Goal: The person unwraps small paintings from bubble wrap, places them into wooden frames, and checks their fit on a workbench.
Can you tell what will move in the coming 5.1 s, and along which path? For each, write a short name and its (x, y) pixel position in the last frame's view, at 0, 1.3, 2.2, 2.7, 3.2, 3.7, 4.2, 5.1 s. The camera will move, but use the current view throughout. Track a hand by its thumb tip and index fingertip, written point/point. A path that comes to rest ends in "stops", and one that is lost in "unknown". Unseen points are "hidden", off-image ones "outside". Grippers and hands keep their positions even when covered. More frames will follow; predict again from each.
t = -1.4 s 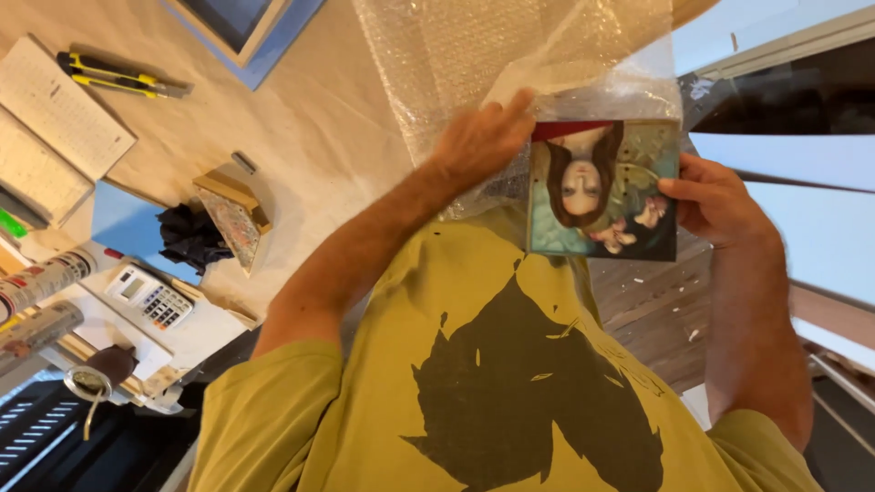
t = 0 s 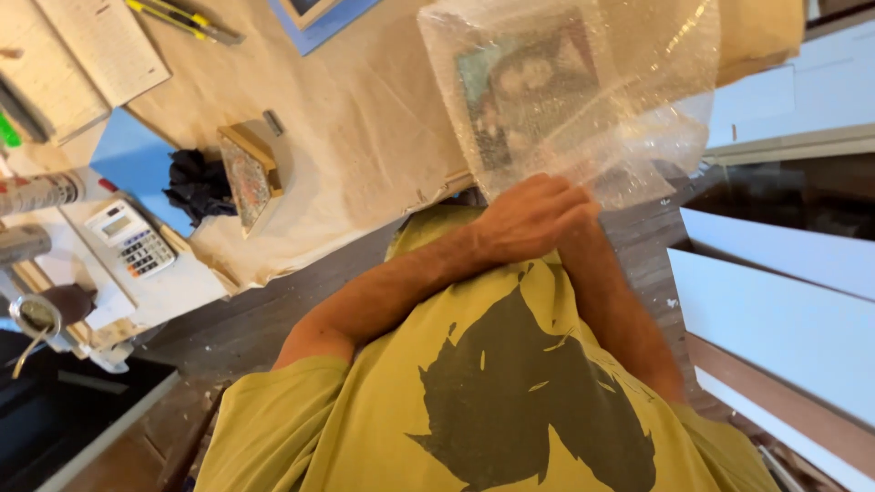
small colorful portrait painting of a woman: (533, 93) (465, 28) (465, 28) (465, 28) (465, 28) (465, 28) hidden hidden
bubble wrap sleeve: (574, 98) outside (557, 27) (553, 43) (525, 13) (525, 13) (525, 13) (538, 67)
blue-backed square art panel: (328, 16) (328, 16) (328, 16) (328, 16) outside outside (490, 37) (480, 32)
stack of small wooden frames: (312, 5) outside hidden hidden hidden hidden hidden hidden
left hand: (583, 221)/(582, 212) (314, 6)/outside unknown
right hand: (559, 183)/(568, 160) outside (652, 24)/(689, 9) (664, 49)/(697, 30) outside unknown

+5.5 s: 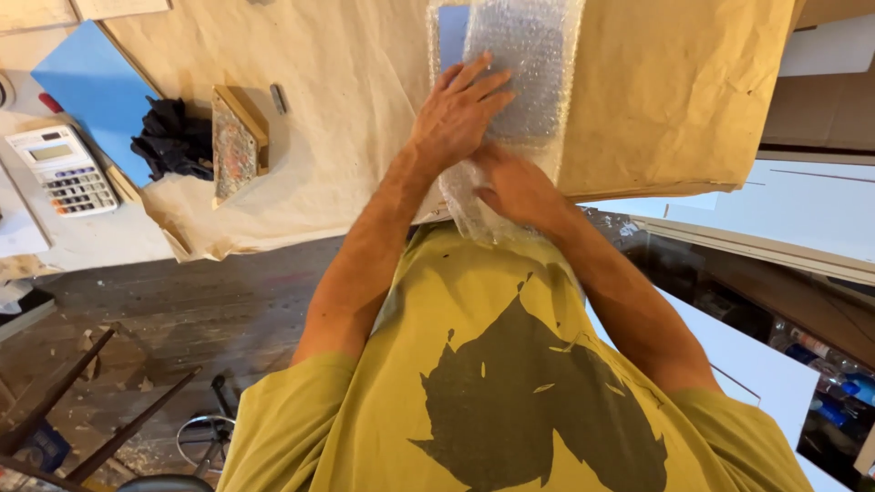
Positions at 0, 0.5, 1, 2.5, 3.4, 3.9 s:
bubble wrap sleeve: (513, 109) (508, 112) (517, 67) (521, 111) (525, 91) (517, 99)
blue-backed square art panel: (500, 71) (499, 71) (509, 73) (515, 109) (532, 93) (524, 101)
left hand: (478, 106)/(510, 94) (433, 170)/(483, 152) (475, 110)/(463, 118) (484, 163)/(464, 145) (469, 157)/(462, 147) (383, 94)/(380, 126)
right hand: (483, 184)/(469, 153) (550, 200)/(526, 184) (552, 57)/(577, 56) (593, 132)/(587, 127) (541, 120)/(541, 116) (533, 131)/(532, 126)

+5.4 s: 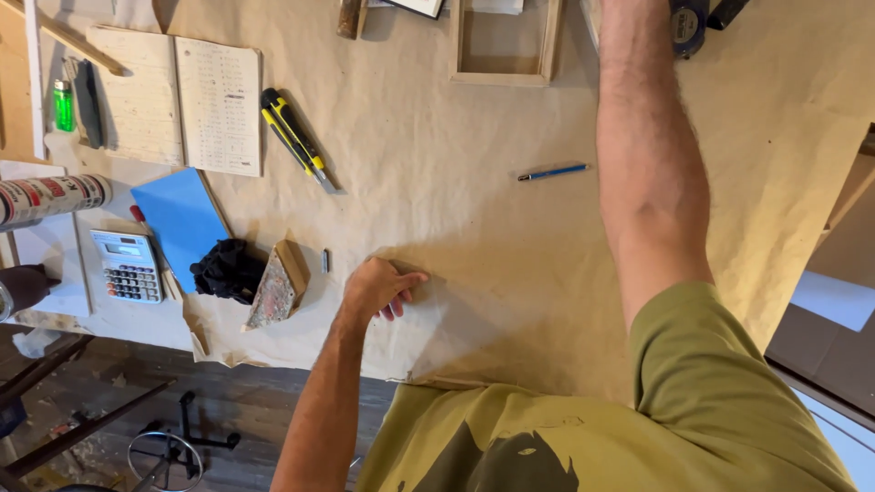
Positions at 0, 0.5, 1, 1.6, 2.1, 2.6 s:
stack of small wooden frames: (503, 37) hidden hidden (518, 337) (492, 361) (492, 361)
left hand: (421, 279)/(410, 301) (419, 281)/(407, 302) (419, 283)/(406, 307) (354, 306)/(354, 311) outside outside

